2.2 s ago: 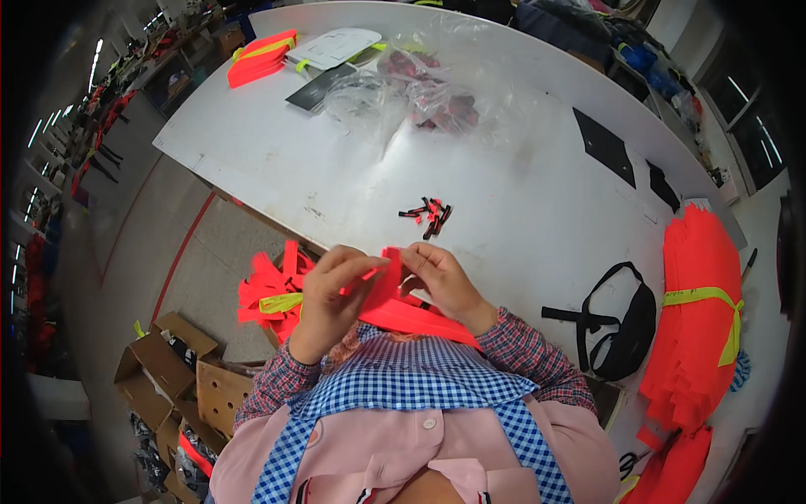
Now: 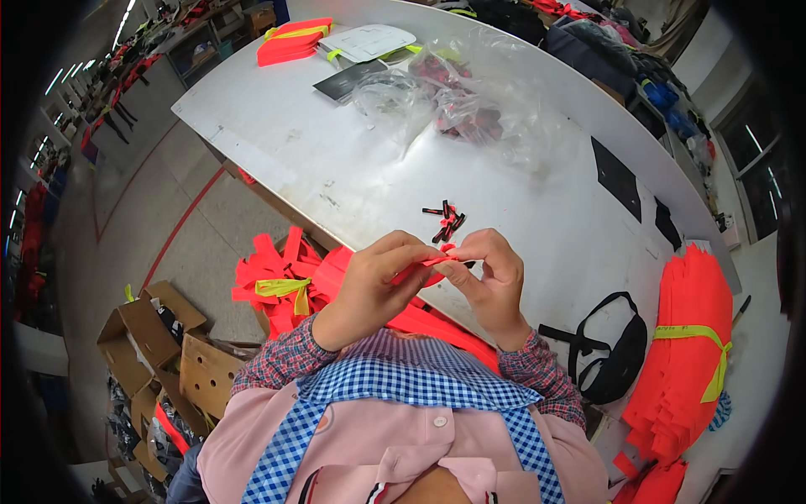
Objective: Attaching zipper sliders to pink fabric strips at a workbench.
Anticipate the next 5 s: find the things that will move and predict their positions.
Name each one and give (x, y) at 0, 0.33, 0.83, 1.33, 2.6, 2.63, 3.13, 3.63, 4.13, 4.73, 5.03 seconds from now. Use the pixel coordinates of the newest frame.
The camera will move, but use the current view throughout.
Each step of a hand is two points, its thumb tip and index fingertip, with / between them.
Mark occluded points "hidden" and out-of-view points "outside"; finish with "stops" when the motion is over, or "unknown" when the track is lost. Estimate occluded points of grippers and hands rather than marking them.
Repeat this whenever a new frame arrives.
pink zipper strip: (426, 268) (425, 279) (402, 284) (393, 290) (403, 290) (403, 290) (403, 294) (410, 288) (483, 264) (351, 222) (244, 219)
zipper slider with black pull tab: (463, 263) (451, 266) (434, 269) (419, 279) hidden hidden (426, 308) (437, 298) (414, 339) (376, 239) hidden
left hand: (426, 272)/(439, 254) (421, 276)/(433, 259) (414, 253)/(419, 243) (409, 254)/(426, 232) (409, 289)/(418, 277) (409, 289)/(419, 277) (410, 292)/(420, 283) (427, 287)/(425, 286) (417, 324)/(424, 313) (166, 230)/(171, 221) (238, 223)/(240, 190)
right hand: (441, 265)/(455, 257) (433, 269)/(451, 263) (440, 260)/(431, 258) (433, 260)/(424, 261) (418, 291)/(425, 276) (418, 290)/(426, 276) (418, 294)/(427, 282) (428, 280)/(432, 277) (599, 191)/(576, 181) (546, 208)/(534, 210) (392, 265)/(393, 238)

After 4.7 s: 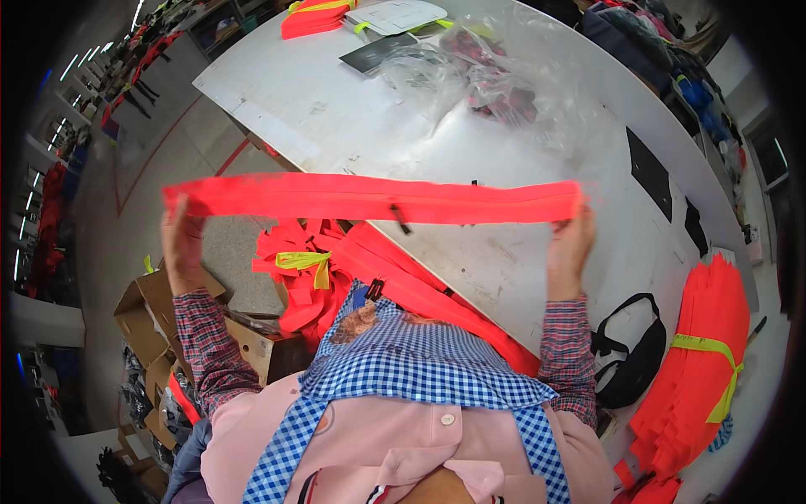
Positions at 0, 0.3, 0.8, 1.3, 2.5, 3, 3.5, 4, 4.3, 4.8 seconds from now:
pink zipper strip: (375, 199) (258, 194) (423, 256) (428, 272) (439, 242) (435, 249) (418, 259) (421, 269) (414, 275) (415, 261)
zipper slider with black pull tab: hidden hidden hidden hidden (472, 259) (456, 264) (421, 246) (428, 258) (436, 272) (428, 241)
left hand: (181, 203)/(186, 194) (251, 199)/(253, 164) (420, 259)/(435, 229) (416, 271)/(439, 251) (432, 243)/(447, 224) (432, 245)/(446, 227) (427, 225)/(437, 208) (432, 239)/(451, 218) (438, 252)/(455, 228) (424, 262)/(435, 251)
right hand: (581, 199)/(568, 200) (416, 248)/(419, 219) (442, 249)/(441, 243) (448, 241)/(438, 253) (472, 224)/(464, 221) (457, 236)/(454, 226) (460, 242)/(452, 237) (459, 246)/(453, 248) (455, 247)/(449, 246) (443, 264)/(449, 246)

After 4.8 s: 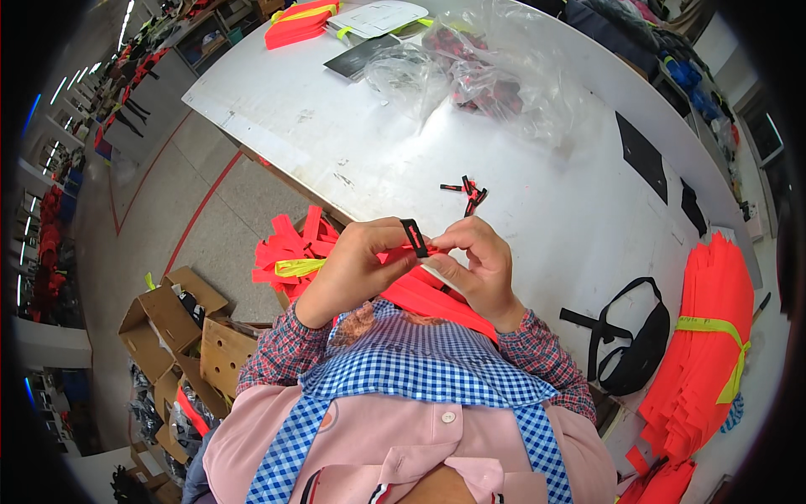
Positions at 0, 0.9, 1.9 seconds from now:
pink zipper strip: (403, 260) (417, 274) (419, 272)
zipper slider with black pull tab: (414, 238) (407, 259) (408, 242)
left hand: (413, 260)/(423, 248) (420, 272)/(429, 262) (444, 261)/(442, 251)
right hand: (430, 260)/(435, 242) (427, 275)/(436, 261) (448, 246)/(448, 247)

